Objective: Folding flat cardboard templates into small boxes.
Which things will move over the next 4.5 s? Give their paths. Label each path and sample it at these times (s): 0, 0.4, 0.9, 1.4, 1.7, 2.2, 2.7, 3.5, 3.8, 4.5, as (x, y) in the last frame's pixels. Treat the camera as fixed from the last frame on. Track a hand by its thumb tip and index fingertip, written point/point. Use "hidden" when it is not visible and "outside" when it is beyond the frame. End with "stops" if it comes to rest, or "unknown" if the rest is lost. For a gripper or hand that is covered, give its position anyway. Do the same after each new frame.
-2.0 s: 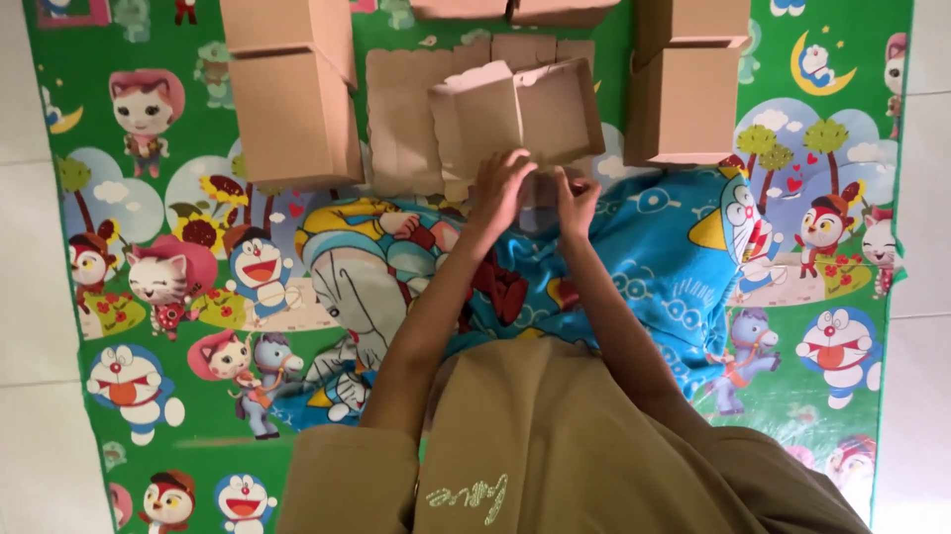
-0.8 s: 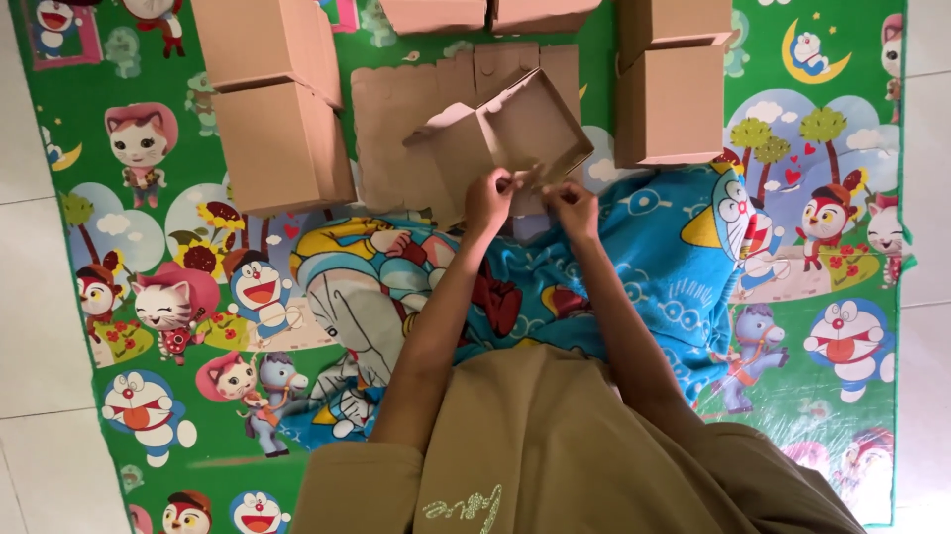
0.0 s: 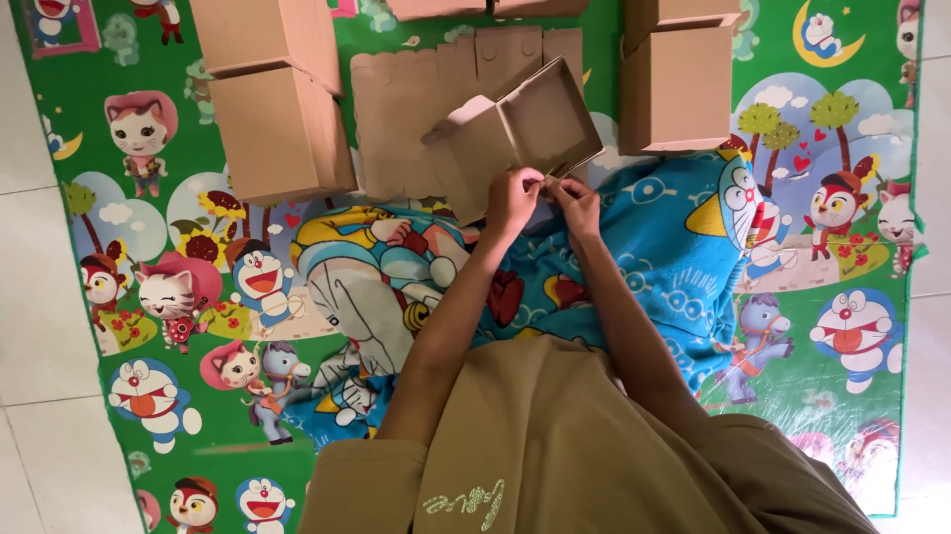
small brown cardboard box with scalloped lid: (516, 136) (505, 142) (508, 141) (503, 127) (485, 137) (511, 133) (519, 185) (499, 204) (474, 194) (491, 164)
left hand: (539, 185)/(542, 180) (535, 183)/(537, 166) (537, 194)/(547, 180) (511, 182)/(514, 188) (488, 199)/(488, 201) (493, 153)/(499, 139) (498, 175)/(483, 160) (517, 210)/(503, 217) (525, 219)/(508, 207) (536, 171)/(524, 169)
right hand: (548, 182)/(552, 185) (545, 191)/(546, 190) (544, 186)/(546, 187) (575, 171)/(602, 172) (517, 99)/(540, 73) (564, 84)/(558, 98) (534, 175)/(538, 174) (521, 211)/(517, 207) (524, 223)/(523, 214) (526, 196)/(554, 136)

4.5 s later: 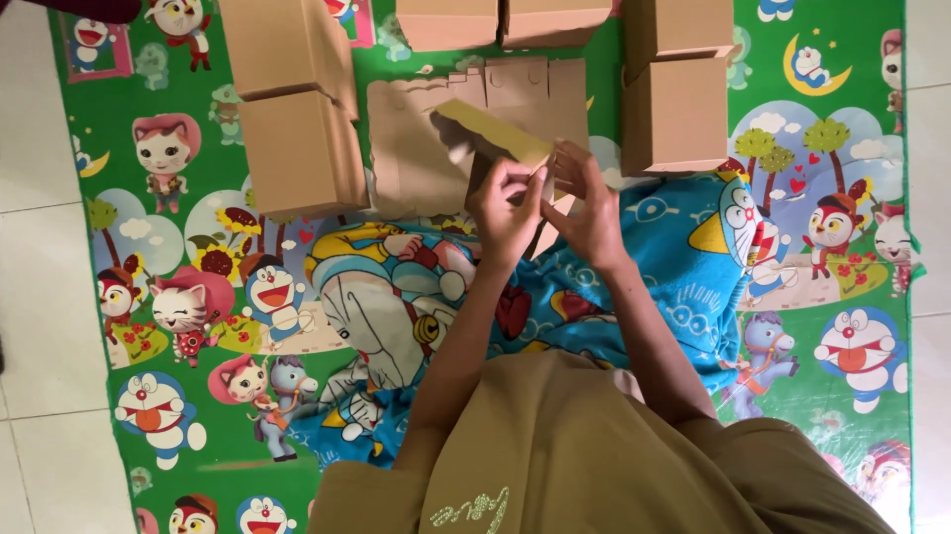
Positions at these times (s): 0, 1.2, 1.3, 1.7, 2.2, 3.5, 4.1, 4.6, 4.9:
small brown cardboard box with scalloped lid: (505, 166) (543, 179) (545, 176) (552, 162) (535, 155) (522, 162) (533, 166) (533, 144) (517, 125)
left hand: (547, 173)/(536, 172) (516, 213)/(515, 229) (517, 212)/(516, 229) (542, 248)/(540, 229) (531, 237)/(524, 236) (550, 248)/(545, 227) (560, 249)/(554, 229) (522, 215)/(524, 212) (480, 164)/(448, 132)
right hand: (537, 196)/(564, 139) (553, 244)/(560, 267) (545, 241)/(555, 268) (546, 234)/(554, 252) (556, 230)/(560, 242) (550, 245)/(554, 239) (550, 231)/(559, 239) (566, 213)/(585, 178) (497, 182)/(501, 176)

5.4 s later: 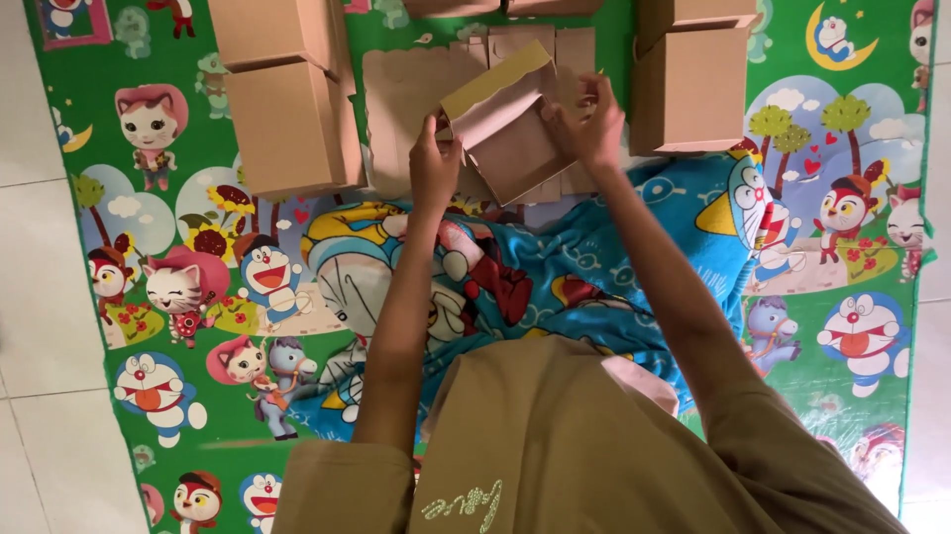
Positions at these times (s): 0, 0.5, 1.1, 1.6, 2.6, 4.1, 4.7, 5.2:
small brown cardboard box with scalloped lid: (508, 125) (519, 127) (527, 138) (507, 101) (504, 157) (520, 174) outside outside
left hand: (459, 140)/(443, 115) (465, 135)/(453, 104) (462, 194)/(458, 149) (467, 116)/(431, 88) (453, 193)/(466, 148) (505, 189)/(469, 161) (477, 177)/(487, 162) (471, 176)/(496, 165)
right hand: (558, 110)/(576, 84) (560, 111)/(568, 81) (611, 136)/(589, 116) (549, 73)/(569, 42) (565, 139)/(535, 118) (568, 180)/(571, 163) (598, 29)/outside outside

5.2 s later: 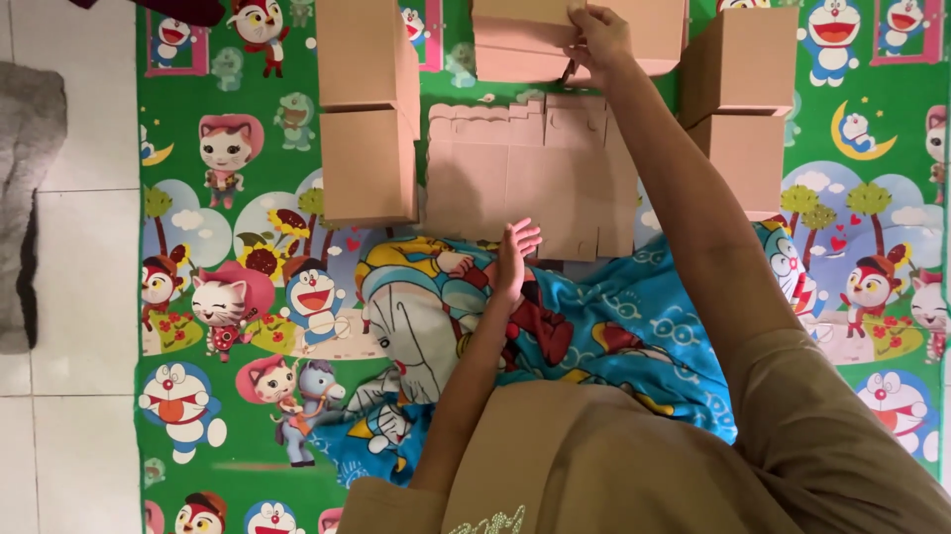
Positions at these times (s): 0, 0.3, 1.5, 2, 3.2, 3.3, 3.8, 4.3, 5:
flat cardboard box template with scalloped edge: (530, 175) (530, 175) (526, 176) (507, 176) (498, 179) (496, 178) (502, 183) (491, 174) (507, 181)
left hand: (508, 225)/(531, 218) (507, 223)/(532, 217) (548, 270)/(552, 241) (542, 276)/(545, 242) (546, 263)/(535, 237) (538, 262)/(536, 246) (532, 261)/(531, 237) (559, 269)/(528, 229) (535, 259)/(516, 236)
right hand: (573, 9)/(573, 8) (577, 15)/(589, 12) (624, 214)/(631, 213) (564, 213)/(562, 183) (534, 215)/(548, 175) (516, 212)/(520, 169) (521, 234)/(518, 203) (526, 186)/(493, 163) (511, 226)/(502, 205)

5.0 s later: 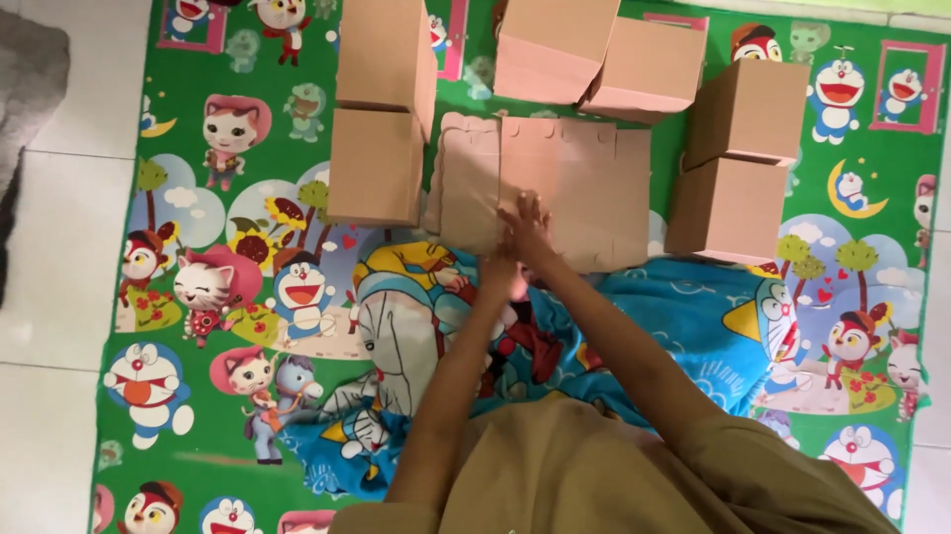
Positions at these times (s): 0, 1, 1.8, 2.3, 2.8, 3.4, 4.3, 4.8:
flat cardboard box template with scalloped edge: (505, 187) (495, 190) (495, 186) (499, 183) (500, 181) (534, 195) (534, 186) (538, 188)
left hand: (524, 265)/(508, 241) (468, 243)/(446, 219) (463, 231)/(455, 218) (461, 224)/(458, 219) (469, 239)/(486, 205) (490, 231)/(473, 203) (562, 210)/(557, 177) (559, 258)/(561, 200)
right hand: (504, 231)/(496, 210) (491, 234)/(504, 203) (490, 234)/(503, 201) (491, 235)/(507, 194) (525, 222)/(515, 196) (586, 252)/(593, 212) (577, 231)/(584, 195) (590, 225)/(561, 187)

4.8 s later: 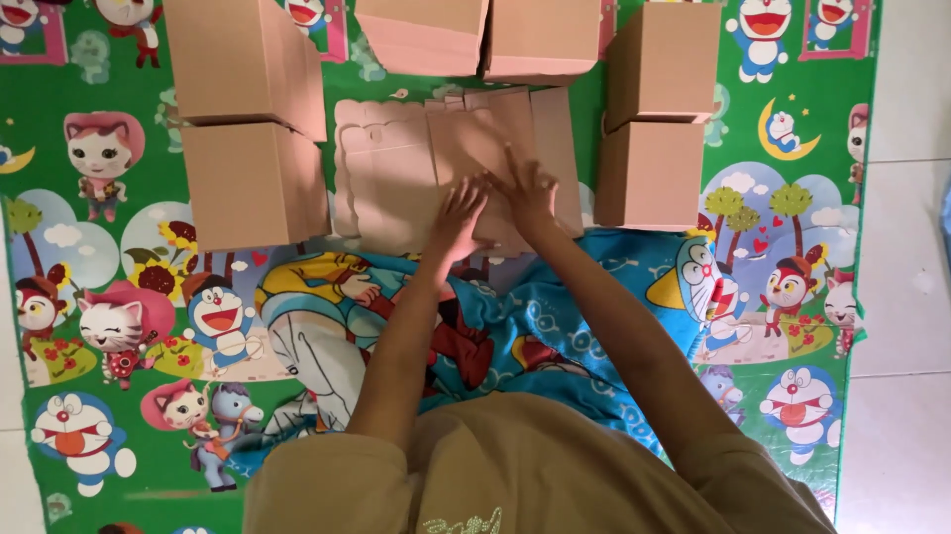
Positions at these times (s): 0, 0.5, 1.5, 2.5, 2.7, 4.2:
flat cardboard box template with scalloped edge: (461, 175) (454, 202) (492, 214) (471, 201) (467, 204) (457, 181)
left hand: (494, 246)/(486, 185) (511, 312)/(482, 266) (438, 268)/(429, 256) (459, 272)/(439, 260) (472, 269)/(442, 248) (498, 272)/(491, 233)
right hand: (524, 206)/(485, 170) (492, 182)/(474, 163) (563, 278)/(580, 251) (527, 280)/(530, 266) (527, 272)/(529, 270) (509, 250)/(522, 232)

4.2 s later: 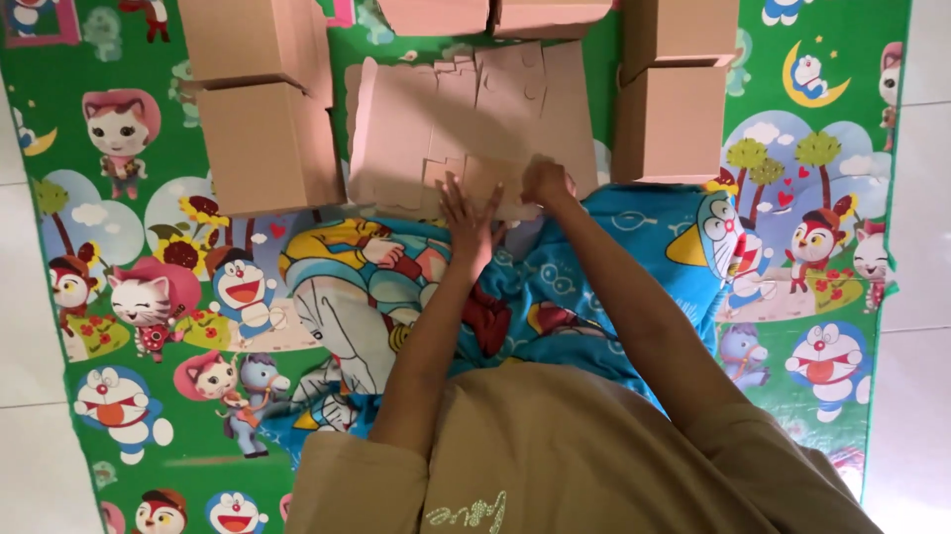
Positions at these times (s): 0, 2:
left hand: (511, 225)/(504, 184) (527, 180)/(525, 144)
right hand: (522, 204)/(535, 186) (558, 189)/(546, 145)

